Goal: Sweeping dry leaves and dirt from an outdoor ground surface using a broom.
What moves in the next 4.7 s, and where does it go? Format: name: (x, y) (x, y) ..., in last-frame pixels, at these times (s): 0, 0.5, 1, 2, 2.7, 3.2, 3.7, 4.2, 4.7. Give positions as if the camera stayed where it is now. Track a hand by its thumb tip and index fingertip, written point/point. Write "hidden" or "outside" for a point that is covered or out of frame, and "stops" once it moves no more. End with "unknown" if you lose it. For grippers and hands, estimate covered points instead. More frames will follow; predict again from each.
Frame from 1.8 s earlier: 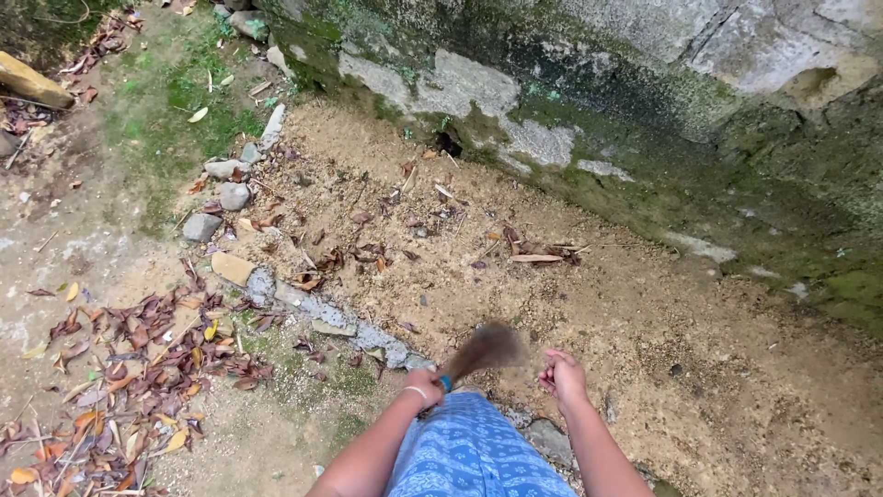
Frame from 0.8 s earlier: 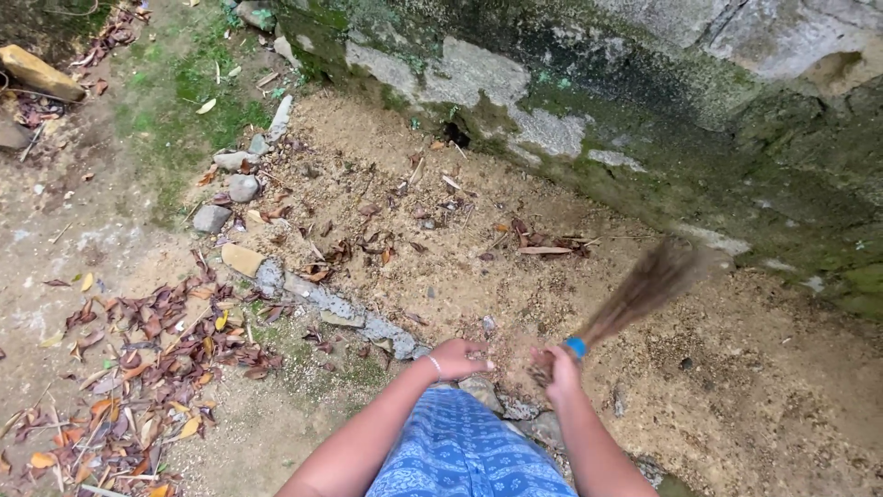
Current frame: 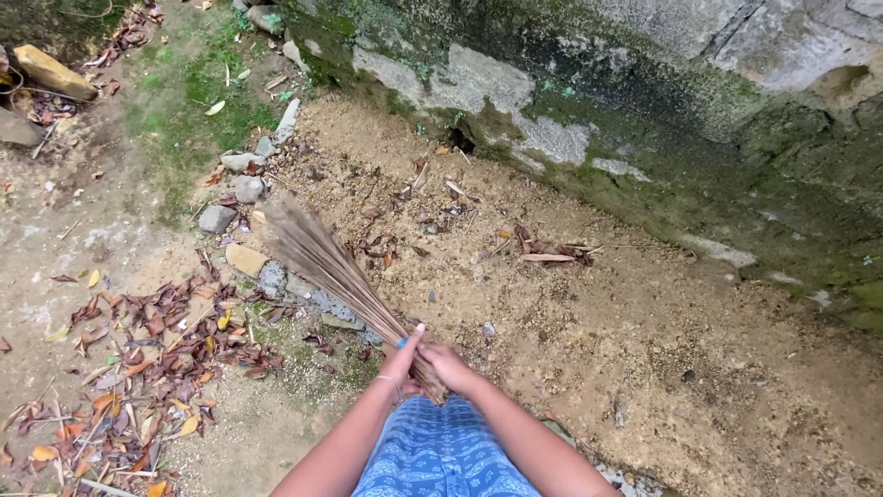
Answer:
stick broom with blue band: (352, 290) (500, 321) (399, 319) (596, 378) (429, 278) (457, 345) (348, 288) (529, 269) (579, 364)
left hand: (432, 322)/(410, 344) (452, 400)/(472, 358) (383, 385)/(377, 354) (421, 342)/(411, 334) (423, 334)/(424, 344) (419, 363)/(418, 369) (345, 312)/(328, 316) (492, 347)/(486, 320) (419, 339)/(408, 328)
right hand: (420, 359)/(406, 359) (563, 347)/(565, 334) (544, 353)/(541, 343) (547, 365)/(548, 374) (437, 342)/(440, 332) (503, 359)/(512, 344) (487, 344)/(491, 327) (490, 313)/(475, 322) (545, 370)/(541, 378)

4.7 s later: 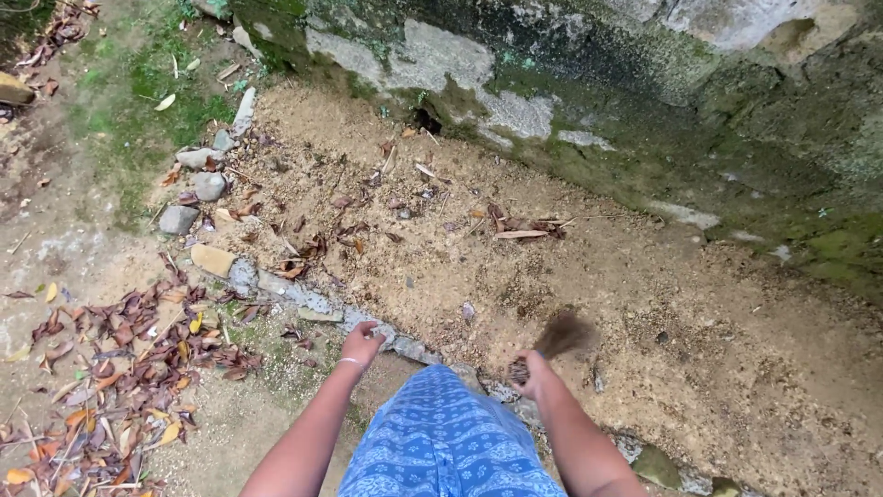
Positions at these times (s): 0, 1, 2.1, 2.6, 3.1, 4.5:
stick broom with blue band: (552, 344) (484, 326) (541, 276) (648, 314) (343, 293) (599, 248)
left hand: (391, 334)/(379, 324) (430, 387)/(452, 350) (506, 373)/(495, 314) (416, 345)/(412, 326) (396, 309)/(400, 322) (393, 284)/(379, 273)
right hand: (520, 352)/(516, 361) (551, 360)/(549, 349) (494, 315)/(494, 319) (588, 333)/(599, 338) (462, 325)/(454, 315) (573, 304)/(578, 316)

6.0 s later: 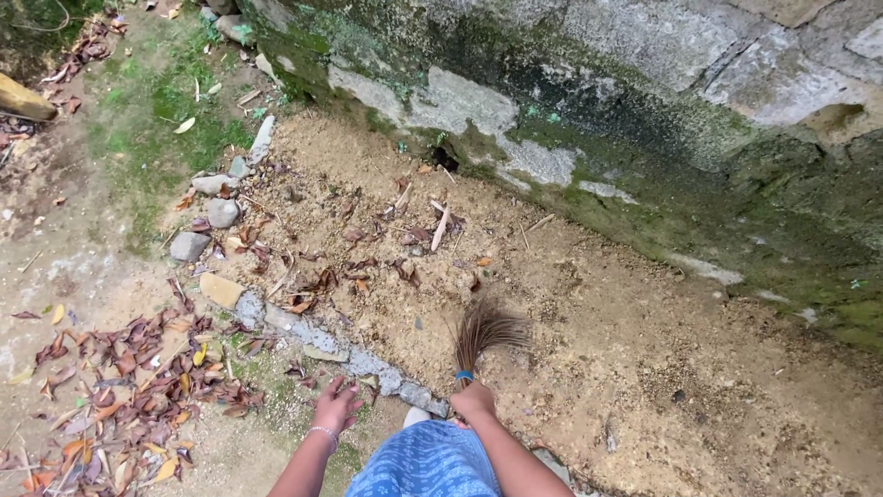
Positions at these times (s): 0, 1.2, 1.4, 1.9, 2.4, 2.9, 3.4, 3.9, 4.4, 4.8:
stick broom with blue band: (473, 344) (353, 397) (262, 394) (377, 339) (339, 342) (306, 328) (441, 364) (452, 359) (580, 368) (409, 371)
left hand: (354, 388)/(342, 377) (370, 467)/(353, 438) (277, 427)/(272, 426) (358, 433)/(357, 378) (346, 400)/(338, 381) (333, 390)/(308, 360) (422, 436)/(422, 389) (438, 434)/(436, 389) (387, 431)/(384, 398) (283, 485)/(280, 472)
right hand: (459, 401)/(459, 400) (525, 397)/(525, 391) (514, 393)/(515, 386) (453, 395)/(454, 386) (501, 405)/(497, 399) (458, 410)/(452, 403) (464, 411)/(456, 402) (465, 417)/(440, 424) (543, 414)/(547, 417) (408, 414)/(407, 419)

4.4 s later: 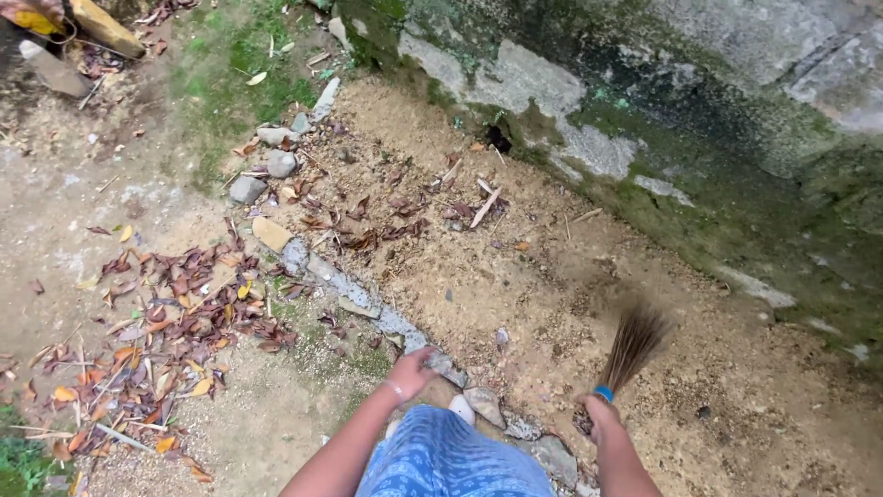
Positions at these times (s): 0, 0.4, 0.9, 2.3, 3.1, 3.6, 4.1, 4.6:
stick broom with blue band: (625, 360) (456, 329) (476, 287) (663, 259) (374, 276) (628, 238) (494, 213) (514, 233)
left hand: (436, 373)/(436, 344) (324, 407)/(321, 395) (346, 362)/(348, 347) (376, 319)/(373, 309) (339, 371)/(329, 361) (356, 342)/(348, 330) (338, 360)/(332, 351) (354, 324)/(349, 316)
right hand: (579, 398)/(582, 402) (449, 368)/(447, 373) (532, 391)/(540, 377) (637, 334)/(650, 348) (476, 291)/(473, 288) (611, 298)/(621, 314) (510, 257)/(515, 260) (554, 313)/(561, 307)

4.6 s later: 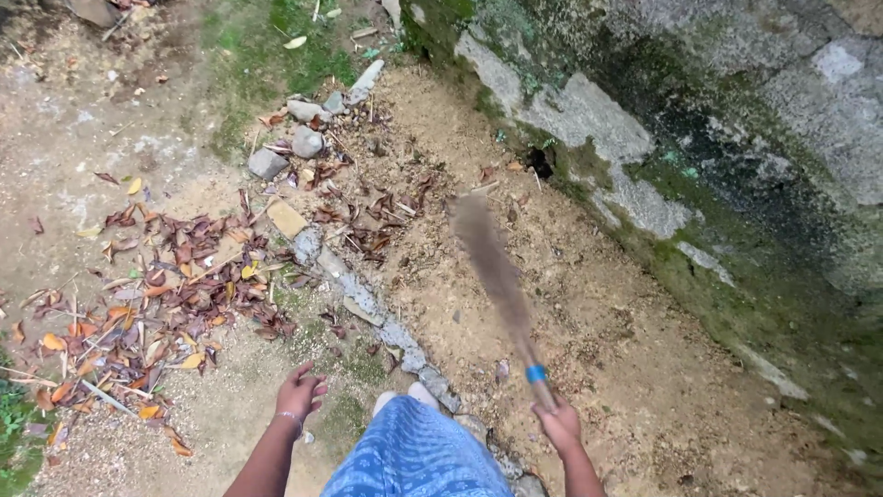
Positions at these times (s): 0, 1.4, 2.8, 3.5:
stick broom with blue band: (508, 304) outside (496, 456) (504, 373)
left hand: (316, 379)/(312, 364) (322, 392)/(323, 378) (284, 437)/(287, 418) (266, 421)/(268, 404)
right hand: (534, 406)/(542, 397) outside (464, 463)/(464, 461) (495, 462)/(507, 460)

